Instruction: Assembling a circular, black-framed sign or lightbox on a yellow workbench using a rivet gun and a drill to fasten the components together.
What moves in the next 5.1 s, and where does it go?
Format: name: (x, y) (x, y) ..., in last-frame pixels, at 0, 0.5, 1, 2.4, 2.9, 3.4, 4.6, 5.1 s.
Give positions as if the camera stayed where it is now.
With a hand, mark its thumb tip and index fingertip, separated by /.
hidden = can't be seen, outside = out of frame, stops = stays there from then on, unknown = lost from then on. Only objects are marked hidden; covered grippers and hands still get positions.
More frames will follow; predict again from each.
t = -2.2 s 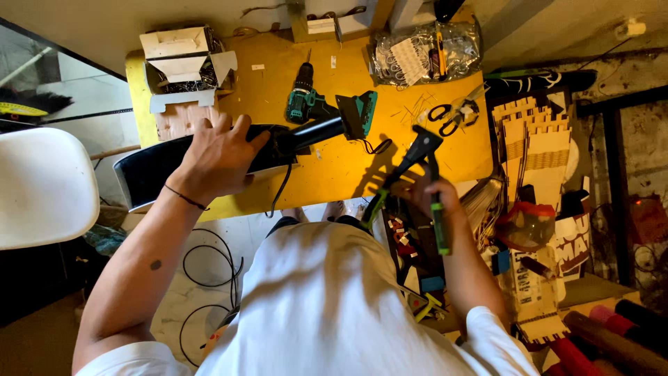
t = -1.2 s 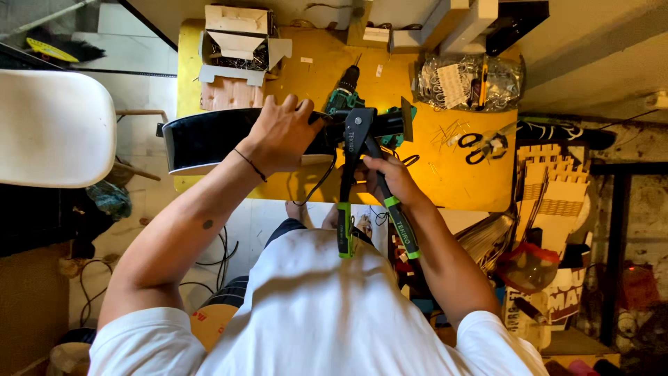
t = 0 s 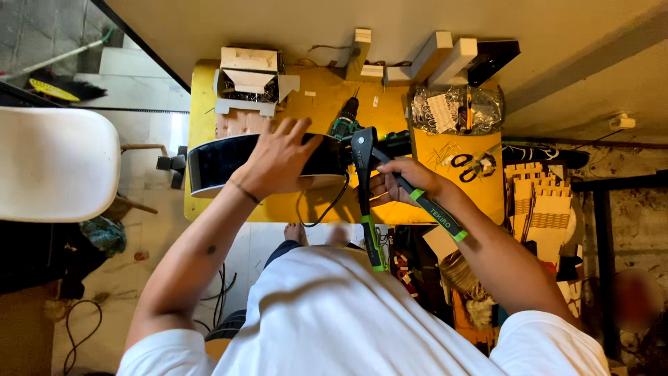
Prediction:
round black lightbox sign with mounting arm and cable: (271, 162) (263, 162) (259, 159) (255, 161) stops
black rivet gun with green handles: (378, 178) (373, 184) (371, 182) (362, 192) (365, 176) (365, 181) (372, 178) (371, 178)
left hand: (310, 181)/(322, 136) (304, 182)/(318, 144) (302, 184)/(316, 147) (302, 186)/(315, 152) (300, 185)/(313, 147) stops
right hand: (378, 168)/(374, 169) (385, 183)/(366, 175) (378, 185)/(367, 181) (352, 204)/(345, 198) (362, 184)/(370, 179) (353, 189)/(354, 188) (387, 185)/(362, 187) (371, 174)/(363, 175)

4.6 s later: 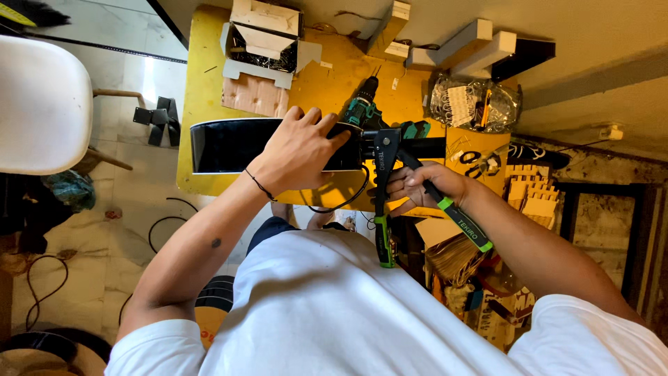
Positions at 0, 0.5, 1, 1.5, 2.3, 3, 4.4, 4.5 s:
black rivet gun with green handles: (397, 175) (396, 175) (394, 178) (394, 180) (394, 179) (404, 225) (442, 179) (442, 179)
left hand: (328, 177)/(345, 136) (326, 177)/(342, 137) (326, 177)/(345, 138) (330, 176)/(349, 139) (332, 177)/(352, 138) (315, 175)/(334, 133) (251, 170)/(251, 99) (249, 170)/(249, 98)
right hand: (413, 185)/(383, 183) (398, 172)/(385, 170) (412, 194)/(405, 187) (381, 189)/(381, 185) (382, 184)/(381, 181) (394, 237)/(392, 230) (389, 145)/(407, 142) (354, 149)/(374, 137)

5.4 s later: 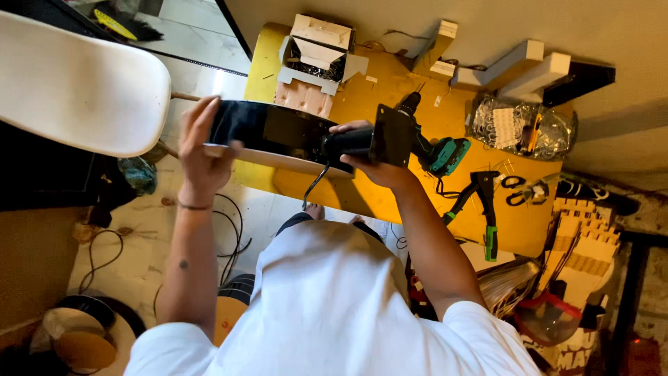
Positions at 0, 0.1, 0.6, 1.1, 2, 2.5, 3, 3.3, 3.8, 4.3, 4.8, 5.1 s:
round black lightbox sign with mounting arm and cable: (287, 136) (281, 138) (282, 162) (263, 177) (227, 233) (262, 201) (302, 184) (311, 181) (325, 173) (323, 172) (319, 181) (312, 161)
left hand: (259, 156)/(231, 101) (205, 157)/(207, 144) (209, 216)/(225, 228) (265, 232)/(271, 233) (204, 241)/(212, 242) (193, 227)/(199, 221) (239, 217)/(237, 205) (243, 216)/(243, 206) (279, 216)/(281, 213) (296, 198)/(286, 191) (207, 179)/(200, 171) (199, 100)/(180, 77)
right hand: (335, 158)/(334, 132) (329, 165)/(330, 140) (292, 200)/(305, 174) (285, 203)/(282, 197) (218, 207)/(220, 191) (285, 159)/(307, 157) (341, 139)/(362, 144) (353, 134)/(374, 140) (381, 128)/(400, 129) (395, 121)/(412, 118) (399, 140)/(410, 136) (389, 132)/(402, 131)

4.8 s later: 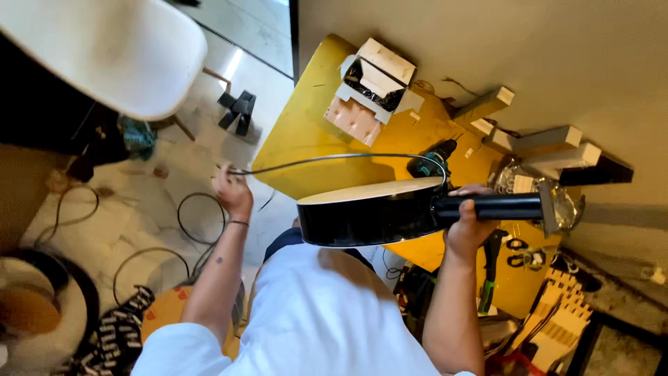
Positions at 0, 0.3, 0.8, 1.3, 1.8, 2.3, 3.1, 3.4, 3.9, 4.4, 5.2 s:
round black lightbox sign with mounting arm and cable: (373, 214) (371, 194) (372, 194) (385, 195) (402, 190) (406, 191) (399, 185) (401, 184) (398, 183) (401, 184) (412, 187)
left hand: (237, 174)/(233, 165) (258, 97)/(246, 70) (321, 142)/(325, 114) (363, 223)/(378, 165) (372, 208)/(386, 151) (376, 208)/(394, 150) (377, 214)/(406, 144) (387, 218)/(424, 175) (401, 210)/(417, 189) (406, 207)/(424, 188) (409, 207)/(424, 182)
right hand: (468, 200)/(474, 196) (460, 189)/(467, 190) (448, 194)/(460, 198) (446, 198)/(450, 200) (473, 234)/(472, 214) (453, 243)/(458, 231) (421, 201)/(434, 167) (428, 202)/(433, 178) (421, 202)/(435, 175) (422, 201)/(437, 175) (480, 236)/(463, 227)

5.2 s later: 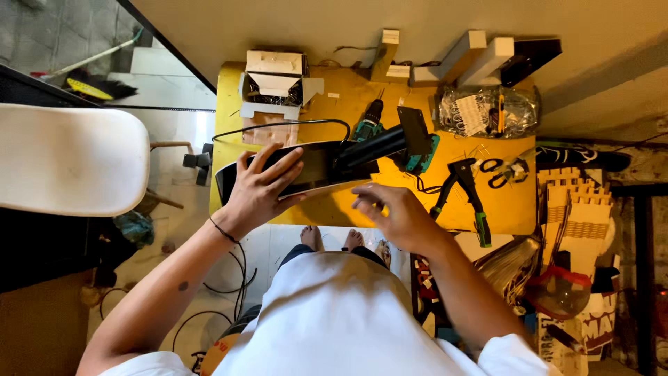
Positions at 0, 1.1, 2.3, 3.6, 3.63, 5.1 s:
round black lightbox sign with mounting arm and cable: (297, 172) (271, 172) (304, 169) (326, 171) stops
teal and black cordless drill: (376, 128) (376, 128) (376, 128) (463, 244) (462, 243) (445, 189)
left hand: (306, 191)/(304, 163) (304, 190)/(300, 164) (307, 192)/(306, 164) (328, 193)/(345, 173) (328, 193)/(346, 173) (337, 193)/(358, 172)
right hand: (364, 190)/(356, 186) (327, 162)/(316, 144) (491, 93)/(489, 64) (455, 268)/(455, 247) (454, 266)/(455, 246) (449, 210)/(438, 199)

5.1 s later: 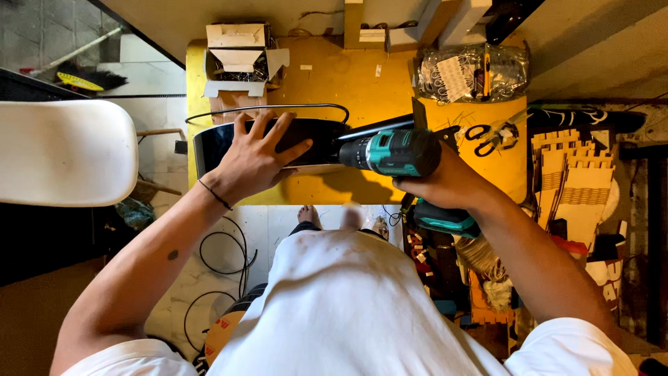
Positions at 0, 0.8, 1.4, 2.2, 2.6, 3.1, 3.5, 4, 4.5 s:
round black lightbox sign with mounting arm and cable: (277, 146) (275, 148) (274, 148) (275, 149) (275, 147) (272, 148) (274, 149) (274, 148) (252, 151)
teal and black cordless drill: (402, 159) (401, 160) (401, 159) (399, 159) (397, 158) (394, 158) (395, 158) (409, 167) (447, 185)
left hand: (291, 170)/(308, 146) (292, 169)/(308, 146) (291, 170)/(308, 147) (292, 170)/(308, 147) (291, 170)/(307, 146) (290, 172)/(306, 147) (290, 172)/(307, 147) (291, 171)/(308, 147) (253, 174)/(259, 137)
right hand: (397, 180)/(387, 169) (394, 183)/(385, 160) (395, 181)/(384, 161) (394, 181)/(383, 161) (393, 180)/(382, 162) (391, 184)/(384, 163) (394, 183)/(386, 163) (406, 196)/(395, 174) (430, 209)/(434, 183)

